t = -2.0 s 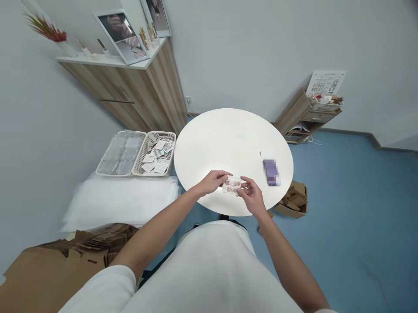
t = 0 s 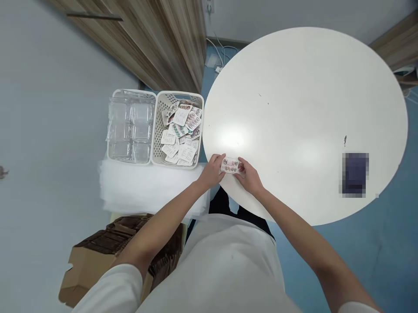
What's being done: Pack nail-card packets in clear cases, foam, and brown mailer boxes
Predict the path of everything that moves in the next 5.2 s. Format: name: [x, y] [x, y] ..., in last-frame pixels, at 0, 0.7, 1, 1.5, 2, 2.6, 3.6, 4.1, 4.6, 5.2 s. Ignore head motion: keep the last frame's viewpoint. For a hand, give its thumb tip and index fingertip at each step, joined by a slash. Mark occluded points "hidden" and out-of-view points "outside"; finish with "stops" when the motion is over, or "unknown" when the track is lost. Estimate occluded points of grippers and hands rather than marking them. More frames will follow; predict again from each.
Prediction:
white nail card with pink nails: [231, 165] [226, 166] [227, 164] [223, 152] stops
left hand: [224, 172]/[227, 155] [222, 175]/[224, 159] [224, 181]/[226, 167] [221, 170]/[220, 154] [221, 169]/[220, 154] [221, 170]/[219, 154] [210, 218]/[202, 199] [163, 251]/[159, 228] [93, 274]/[95, 244] [109, 134]/[108, 126]
right hand: [236, 175]/[238, 158] [235, 176]/[233, 161] [231, 181]/[229, 171] [226, 170]/[226, 159] [226, 169]/[226, 158] [227, 170]/[227, 158] [245, 213]/[232, 201] [200, 216]/[188, 205] unknown

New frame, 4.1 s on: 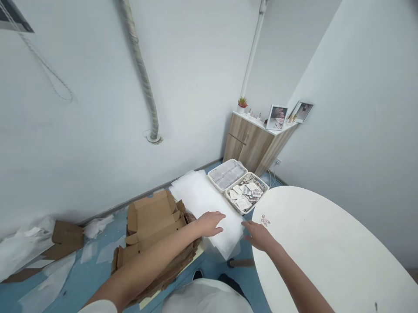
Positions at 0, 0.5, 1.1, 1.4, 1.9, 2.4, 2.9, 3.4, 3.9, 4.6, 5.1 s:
clear hinged plastic case: hidden hidden hidden hidden [236, 164] [243, 164] [251, 202] [290, 257] [345, 308] outside outside
left hand: [223, 233]/[227, 220] [220, 203]/[226, 195] [228, 171]/[228, 169] [231, 168]/[231, 164] [234, 169]/[235, 164] [236, 171]/[233, 162] [247, 200]/[246, 195] [285, 246]/[279, 239] [335, 299]/[325, 278] [346, 308]/[337, 298] outside/[346, 298]

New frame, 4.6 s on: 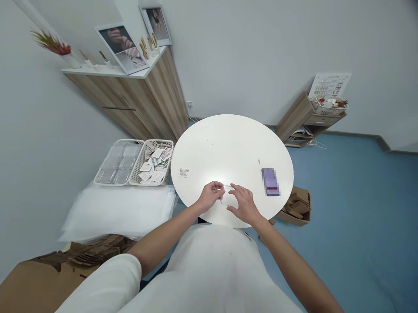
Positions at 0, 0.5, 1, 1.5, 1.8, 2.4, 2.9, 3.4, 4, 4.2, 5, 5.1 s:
clear hinged plastic case: [228, 195] [230, 194] [227, 192] [228, 196] [229, 196] [229, 196] [230, 197] [231, 196] [236, 193] [233, 195] stops
left hand: [225, 191]/[224, 188] [226, 212]/[226, 183] [222, 206]/[222, 180] [222, 208]/[225, 184] [223, 208]/[227, 183] [223, 209]/[225, 184] [226, 208]/[227, 183] [228, 210]/[227, 186] [229, 208]/[228, 196] [228, 205]/[226, 198] [228, 205]/[228, 205] [228, 205]/[227, 203]
right hand: [230, 208]/[228, 195] [227, 206]/[234, 182] [229, 206]/[236, 182] [232, 211]/[237, 187] [234, 211]/[239, 186] [234, 212]/[240, 187] [235, 211]/[240, 187] [236, 211]/[238, 189] [243, 189]/[239, 191] [242, 197]/[240, 191] [237, 207]/[238, 199] [238, 208]/[239, 199]

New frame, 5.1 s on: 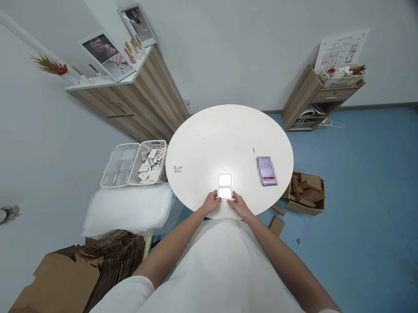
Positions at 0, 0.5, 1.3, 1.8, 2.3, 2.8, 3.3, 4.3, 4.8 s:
white nail card with pink nails: [178, 170] [178, 170] [178, 170] [178, 170] [177, 171] [181, 170] [182, 172] [220, 190] [227, 188]
left hand: [220, 198]/[220, 196] [220, 199]/[217, 193] [221, 200]/[219, 191] [197, 193]/[198, 188] [172, 177]/[172, 168] [174, 175]/[177, 165] [174, 176]/[177, 166] [213, 196]/[215, 182] [222, 196]/[223, 183]
right hand: [229, 200]/[233, 191] [231, 199]/[232, 193] [231, 201]/[234, 190] [217, 196]/[220, 189] [193, 187]/[195, 180] [183, 175]/[187, 165] [183, 177]/[186, 166] [223, 196]/[224, 183] [232, 195]/[232, 182]

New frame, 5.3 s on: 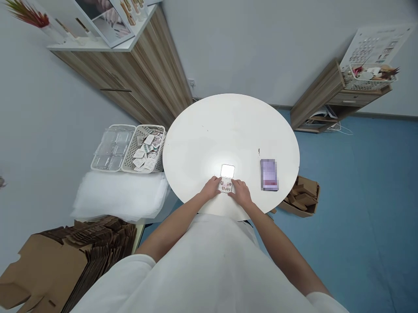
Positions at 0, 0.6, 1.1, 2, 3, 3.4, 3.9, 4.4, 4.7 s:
white nail card with pink nails: [225, 185] [226, 185] [225, 186] [221, 194] [204, 208] [198, 213] [198, 213] [195, 226] [192, 228]
clear hinged plastic case: [227, 178] [227, 178] [226, 180] [222, 188] [205, 200] [201, 206] [198, 212] [196, 224] [193, 226]
left hand: [220, 193]/[223, 180] [220, 192]/[224, 179] [220, 193]/[219, 181] [215, 196]/[214, 191] [196, 205]/[198, 202] [193, 204]/[199, 203] [192, 205]/[199, 204] [190, 224]/[199, 209] [187, 227]/[195, 210]
right hand: [230, 193]/[230, 181] [230, 193]/[230, 180] [230, 196]/[235, 180] [229, 200]/[229, 187] [215, 198]/[217, 190] [211, 203]/[213, 196] [210, 211]/[212, 199] [204, 229]/[215, 207] [201, 233]/[213, 208]

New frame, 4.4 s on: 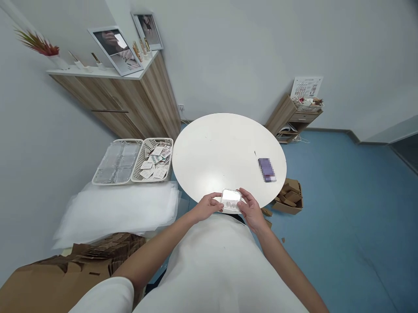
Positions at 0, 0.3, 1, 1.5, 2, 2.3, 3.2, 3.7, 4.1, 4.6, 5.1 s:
white nail card with pink nails: [231, 203] [229, 204] [225, 198] [220, 188] [205, 183] [190, 176] [183, 166] stops
clear hinged plastic case: [231, 201] [229, 203] [225, 197] [220, 187] [204, 183] [189, 176] [183, 166] stops
left hand: [224, 206]/[225, 197] [222, 207]/[222, 198] [219, 204]/[217, 194] [216, 193]/[212, 185] [204, 188]/[197, 180] [188, 181]/[183, 174] [183, 175]/[177, 170] [183, 178]/[177, 171] [184, 183]/[177, 176] [182, 209]/[176, 202] [156, 237]/[149, 229]
right hand: [239, 203]/[240, 190] [237, 207]/[238, 192] [231, 202]/[232, 186] [228, 196]/[225, 180] [213, 189]/[207, 179] [196, 181]/[192, 174] [185, 176]/[186, 168] [185, 178]/[187, 168] [195, 186]/[194, 177] [202, 201]/[198, 197] [174, 217]/[172, 211]

